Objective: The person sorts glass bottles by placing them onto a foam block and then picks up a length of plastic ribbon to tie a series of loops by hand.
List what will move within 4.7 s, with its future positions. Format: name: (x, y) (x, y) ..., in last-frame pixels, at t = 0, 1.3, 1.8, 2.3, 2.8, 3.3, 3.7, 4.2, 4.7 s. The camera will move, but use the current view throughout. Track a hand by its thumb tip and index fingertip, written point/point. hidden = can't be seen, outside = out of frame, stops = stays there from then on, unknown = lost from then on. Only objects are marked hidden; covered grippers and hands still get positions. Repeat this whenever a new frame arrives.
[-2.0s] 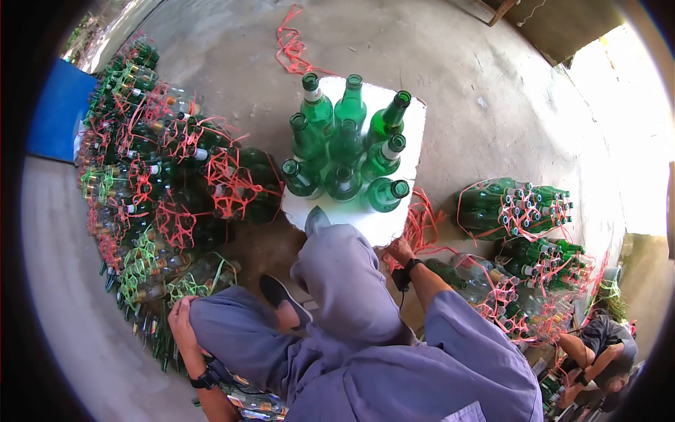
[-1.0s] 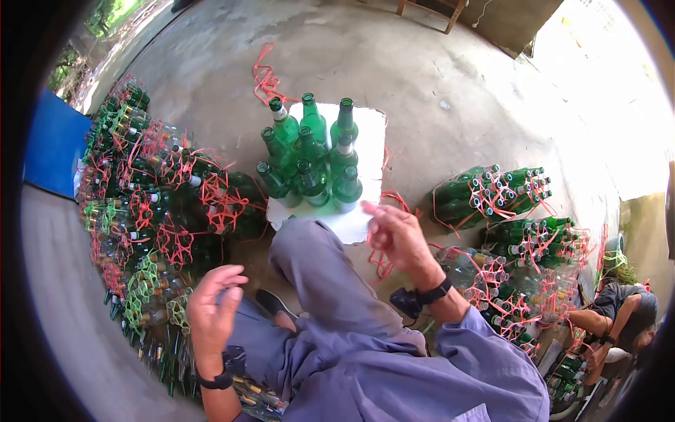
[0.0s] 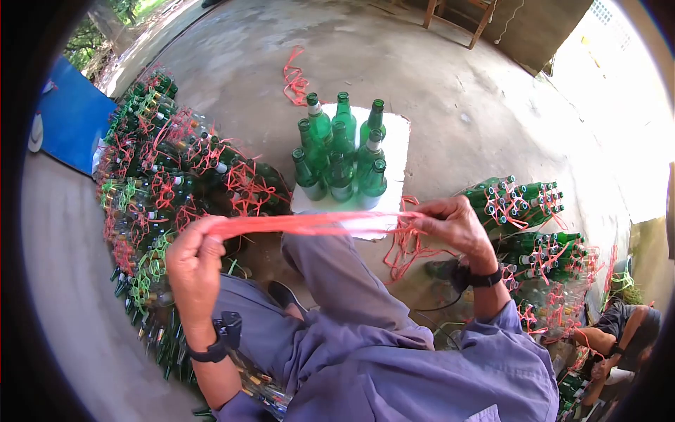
red plastic ribbon: (314, 223) (273, 228) (276, 242) (300, 253) (268, 244) (275, 230) (286, 228) (248, 234) (240, 234)
left hand: (216, 233)/(221, 223) (103, 290)/(108, 284) (187, 251)/(197, 256) (276, 248)/(284, 245) (209, 253)/(214, 257) (244, 252)/(236, 225) (257, 239)/(267, 247) (148, 247)/(161, 250) (131, 268)/(141, 270)
right hand: (413, 222)/(409, 218) (438, 174)/(435, 179) (367, 177)/(372, 186) (300, 217)/(304, 218) (340, 213)/(348, 218) (342, 202)/(346, 204) (324, 223)/(325, 219) (353, 223)/(350, 224) (343, 205)/(340, 203)

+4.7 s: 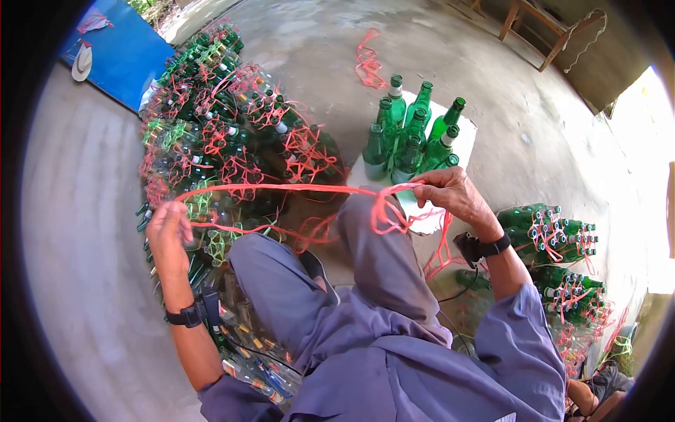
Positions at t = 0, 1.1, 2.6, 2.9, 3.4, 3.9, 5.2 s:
red plastic ribbon: (306, 192) (349, 242) (354, 247) (358, 246) (359, 257) (363, 257) (315, 239)
left hand: (171, 203)/(181, 207) (324, 243)/(325, 242) (334, 261)/(336, 263) (336, 273)/(331, 276) (332, 290)/(334, 288) (322, 293)/(325, 287) (300, 245)/(313, 244)
right hand: (416, 189)/(411, 187) (377, 210)/(371, 206) (388, 177)/(390, 168) (409, 140)/(410, 134) (445, 130)/(441, 133) (521, 149)/(514, 149) (330, 275)/(322, 259)

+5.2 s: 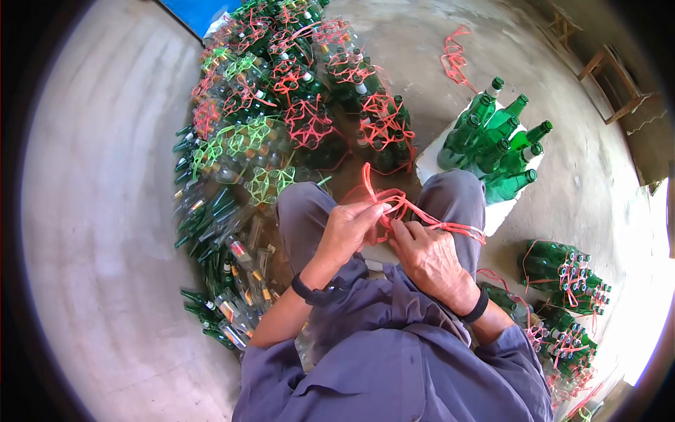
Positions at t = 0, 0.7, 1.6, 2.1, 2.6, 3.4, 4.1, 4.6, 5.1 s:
red plastic ribbon: (395, 205) (368, 206) (388, 212) (394, 226) (395, 230) (383, 226) (401, 245) (402, 250) (406, 241)
left hand: (379, 206)/(388, 209) (338, 196)/(355, 200) (360, 204)/(368, 211) (371, 219)/(379, 225) (377, 228)/(384, 241) (365, 226)/(371, 236) (377, 240)/(380, 239) (399, 255)/(403, 250) (387, 253)/(392, 245)
right hand: (398, 246)/(398, 227) (448, 234)/(456, 243) (422, 243)/(426, 215) (411, 234)/(402, 236) (408, 236)/(402, 235) (429, 253)/(430, 254) (503, 248)/(504, 221) (415, 250)/(414, 238) (432, 239)/(428, 235)

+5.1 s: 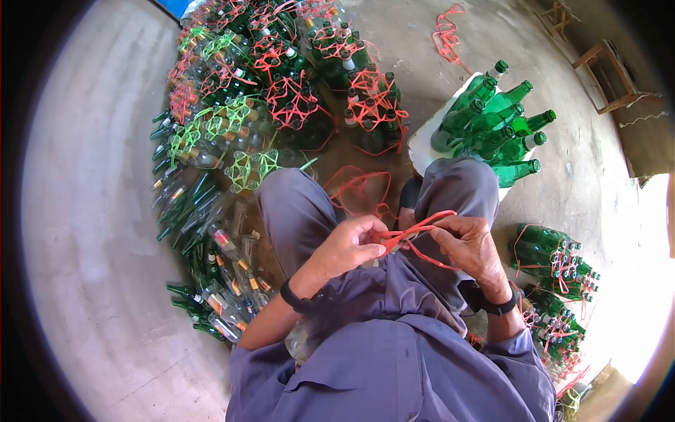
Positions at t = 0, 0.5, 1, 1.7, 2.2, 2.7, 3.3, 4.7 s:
red plastic ribbon: (406, 235) (407, 232) (406, 239) (419, 229) (398, 237) (391, 233) stops
left hand: (386, 248)/(390, 238) (374, 221)/(373, 218) (374, 225)/(373, 220) (377, 237)/(377, 231) (368, 222)/(371, 220) (358, 225)/(364, 222) (358, 225)/(362, 223) (389, 242)/(388, 240)
right hand: (435, 234)/(430, 228) (442, 240)/(431, 230) (436, 238)/(429, 227) (450, 227)/(446, 232) (428, 268)/(422, 261) (402, 273)/(394, 265) (412, 245)/(414, 236) (395, 239)/(395, 238)

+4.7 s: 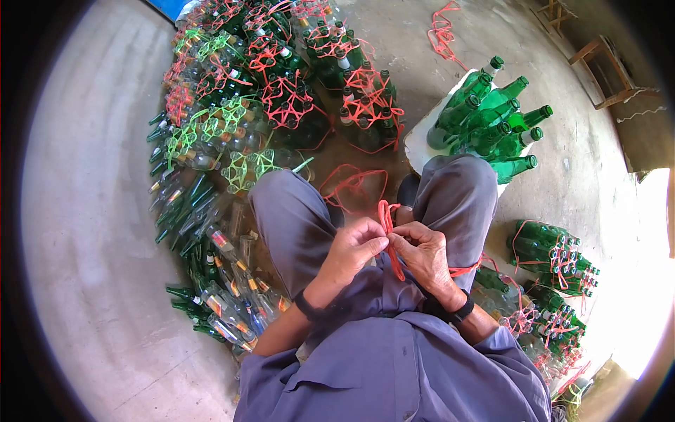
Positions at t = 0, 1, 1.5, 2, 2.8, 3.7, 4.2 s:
left hand: (386, 240)/(385, 238) (379, 232)/(383, 225) (374, 224)/(379, 227) (375, 224)/(382, 225) (356, 214)/(363, 207) (376, 242)/(381, 235) (380, 245)/(383, 238)

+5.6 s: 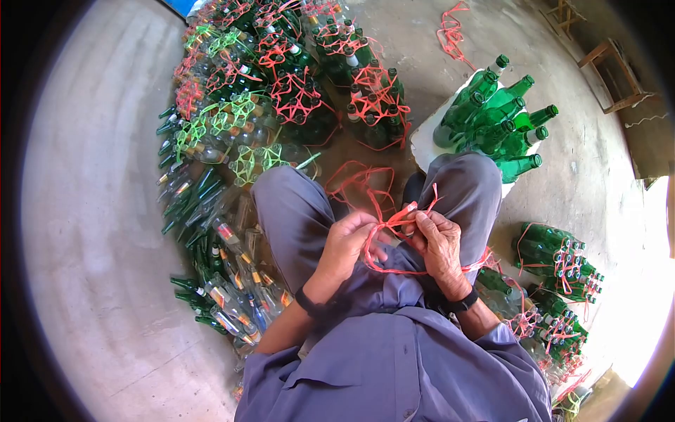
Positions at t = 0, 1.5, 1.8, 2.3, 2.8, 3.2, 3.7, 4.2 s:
red plastic ribbon: (390, 225) (386, 224) (392, 226) (403, 233) (390, 220) (409, 223) (433, 209) (413, 192)
left hand: (373, 223)/(380, 224) (347, 212)/(353, 219) (347, 213)/(350, 220) (328, 207)/(332, 214) (341, 205)/(349, 209) (324, 208)/(333, 207) (291, 178)/(297, 166) (182, 115)/(176, 86)
right hand: (420, 213)/(409, 219) (437, 212)/(425, 218) (481, 206)/(469, 211) (571, 216)/(565, 211) (409, 243)/(410, 229) (533, 208)/(520, 207) (593, 251)/(589, 245) (595, 245)/(588, 234)

